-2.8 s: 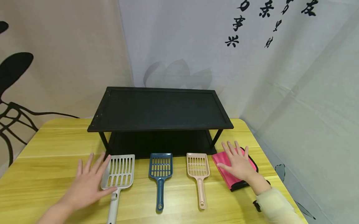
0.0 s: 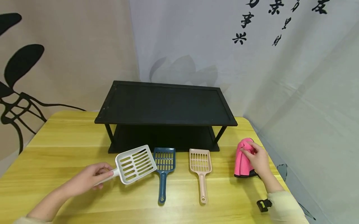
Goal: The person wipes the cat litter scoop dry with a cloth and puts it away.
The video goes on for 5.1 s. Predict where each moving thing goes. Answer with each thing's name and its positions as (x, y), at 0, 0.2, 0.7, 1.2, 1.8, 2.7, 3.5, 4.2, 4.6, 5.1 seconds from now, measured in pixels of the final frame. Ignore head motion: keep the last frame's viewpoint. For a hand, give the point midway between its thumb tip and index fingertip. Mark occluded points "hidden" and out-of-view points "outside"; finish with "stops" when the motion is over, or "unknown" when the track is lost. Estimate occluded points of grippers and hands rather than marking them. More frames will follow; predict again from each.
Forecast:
white litter scoop: (125, 170) (127, 167) (136, 160) (145, 158) (161, 158) (169, 159) (171, 157) (170, 157) (165, 158) (173, 161)
pink cloth with black trim: (245, 158) (245, 157) (244, 155) (234, 153) (210, 154) (195, 159) (194, 158) (203, 156) (209, 160) (192, 151)
left hand: (112, 173) (115, 170) (123, 166) (133, 163) (149, 162) (161, 164) (161, 161) (158, 160) (152, 163) (159, 164)
right hand: (239, 147) (242, 145) (244, 142) (234, 140) (207, 141) (171, 160) (173, 162) (189, 156) (201, 149) (180, 148)

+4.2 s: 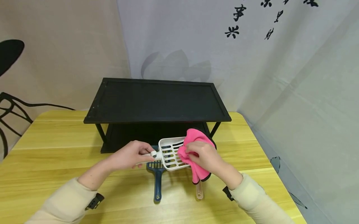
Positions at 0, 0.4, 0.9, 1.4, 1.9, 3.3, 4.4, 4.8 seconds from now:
white litter scoop: (164, 156) (160, 157) (167, 159) (169, 160) (164, 161) (152, 150) (160, 158) (160, 161)
pink cloth with black trim: (197, 154) (203, 157) (186, 149) (192, 155) (195, 156) (189, 157) (183, 144) (180, 149)
left hand: (152, 159) (146, 162) (153, 163) (154, 163) (150, 163) (139, 155) (145, 160) (144, 163)
right hand: (183, 154) (195, 146) (174, 146) (174, 147) (183, 145) (171, 159) (185, 130) (178, 135)

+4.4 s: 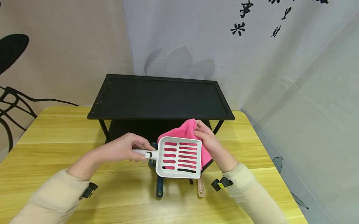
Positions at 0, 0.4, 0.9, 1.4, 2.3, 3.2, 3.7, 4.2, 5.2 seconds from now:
white litter scoop: (163, 156) (162, 159) (159, 160) (158, 158) (150, 151) (133, 119) (120, 104) (118, 102) (121, 98)
pink cloth with black trim: (186, 142) (182, 148) (191, 148) (195, 150) (216, 146) (230, 147) (229, 147) (227, 147) (227, 147)
left hand: (147, 158) (147, 160) (145, 160) (144, 159) (136, 154) (114, 125) (105, 111) (107, 110) (108, 121)
right hand: (188, 129) (181, 133) (182, 132) (187, 133) (216, 126) (232, 126) (231, 127) (228, 128) (228, 129)

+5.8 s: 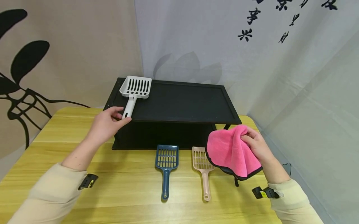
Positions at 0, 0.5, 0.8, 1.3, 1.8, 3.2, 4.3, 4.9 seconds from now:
blue litter scoop: (167, 167) (167, 167) (167, 167) (167, 167) (163, 168) (158, 158) (174, 151) (177, 151)
pink cloth with black trim: (233, 152) (232, 152) (231, 153) (230, 153) (228, 154) (224, 152) (207, 153) (198, 154)
left hand: (123, 114) (114, 126) (133, 148) (152, 171) (160, 176) (145, 159) (160, 152) (164, 151)
right hand: (234, 132) (233, 134) (233, 134) (231, 133) (229, 134) (225, 133) (201, 136) (181, 149)

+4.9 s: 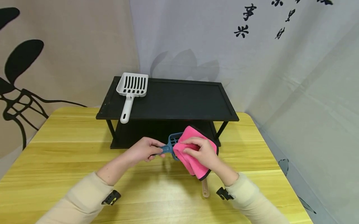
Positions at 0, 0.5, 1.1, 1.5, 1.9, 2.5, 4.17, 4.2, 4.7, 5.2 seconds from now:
blue litter scoop: (173, 148) (174, 150) (168, 149) (164, 148) (172, 156) (174, 157) (172, 158) (171, 158) (165, 157) (159, 153)
pink cloth with black trim: (196, 152) (196, 155) (199, 152) (205, 148) (190, 151) (193, 156) (183, 151) (183, 151) (191, 152) (200, 151)
left hand: (162, 149) (161, 150) (155, 149) (151, 150) (158, 157) (161, 156) (156, 157) (156, 157) (150, 156) (145, 152)
right hand: (179, 147) (175, 155) (187, 150) (198, 139) (178, 143) (179, 144) (185, 136) (185, 136) (190, 136) (200, 132)

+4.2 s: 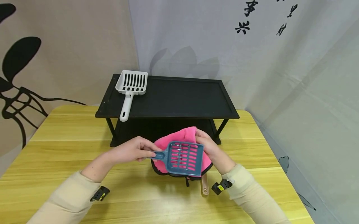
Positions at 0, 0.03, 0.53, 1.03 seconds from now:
blue litter scoop: (172, 157) (171, 157) (165, 155) (159, 152)
pink cloth with black trim: (183, 149) (183, 149) (191, 151) (200, 150)
left hand: (156, 156) (156, 156) (150, 154) (144, 151)
right hand: (185, 135) (185, 135) (190, 134) (200, 131)

